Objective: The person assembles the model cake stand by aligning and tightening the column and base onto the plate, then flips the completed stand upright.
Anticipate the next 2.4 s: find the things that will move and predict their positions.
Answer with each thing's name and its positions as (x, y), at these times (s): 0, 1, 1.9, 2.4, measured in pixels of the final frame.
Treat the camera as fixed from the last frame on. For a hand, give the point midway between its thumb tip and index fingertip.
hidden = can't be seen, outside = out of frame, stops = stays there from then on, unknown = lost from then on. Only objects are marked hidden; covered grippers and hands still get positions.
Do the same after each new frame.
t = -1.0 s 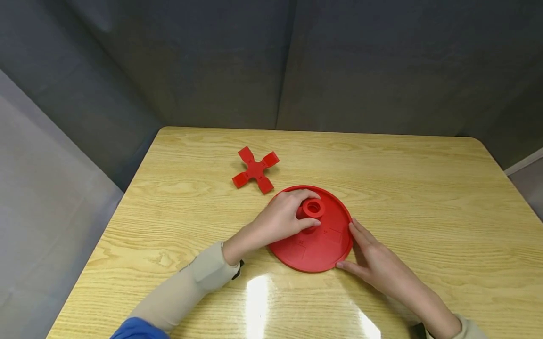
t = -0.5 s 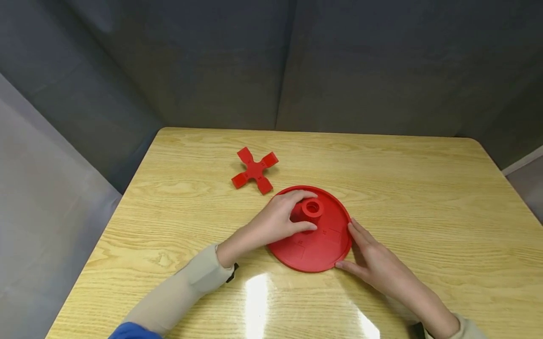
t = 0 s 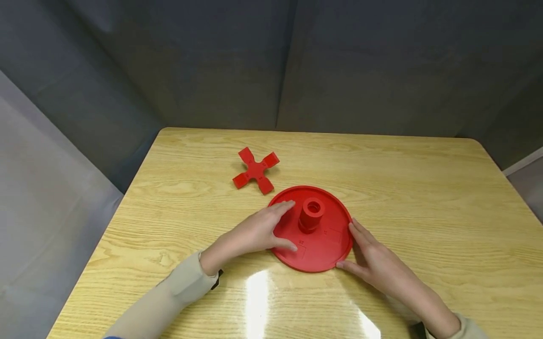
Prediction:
left hand: (303, 222) (280, 218) (252, 185) (251, 184)

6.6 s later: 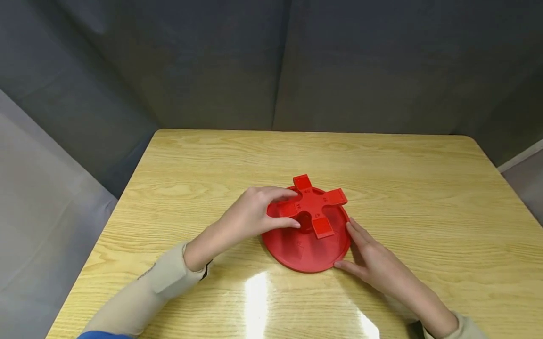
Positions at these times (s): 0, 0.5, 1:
left hand: (306, 210) (301, 201) (308, 189)

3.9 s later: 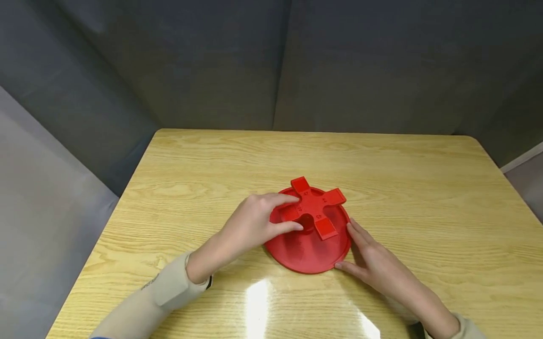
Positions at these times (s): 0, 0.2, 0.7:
left hand: (307, 212) (304, 215) (298, 200)

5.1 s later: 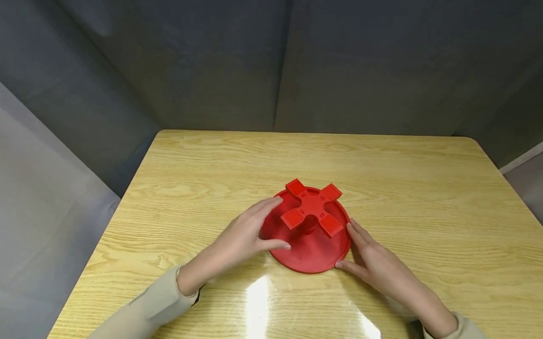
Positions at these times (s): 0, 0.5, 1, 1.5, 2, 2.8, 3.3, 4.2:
red cross-shaped base: (312, 204) (312, 204) (312, 204) (312, 204) (313, 200) (318, 178) (311, 159) (305, 144)
red round plate: (306, 233) (306, 233) (306, 232) (305, 232) (305, 229) (306, 215) (306, 207) (309, 200)
red cylindrical column: (309, 225) (309, 225) (309, 225) (308, 224) (308, 220) (310, 201) (307, 187) (305, 173)
left hand: (294, 221) (274, 232) (279, 226) (280, 225) (279, 222) (273, 209) (269, 202) (269, 197)
right hand: (347, 241) (346, 239) (346, 235) (344, 236) (345, 234) (350, 226) (354, 213) (360, 198)

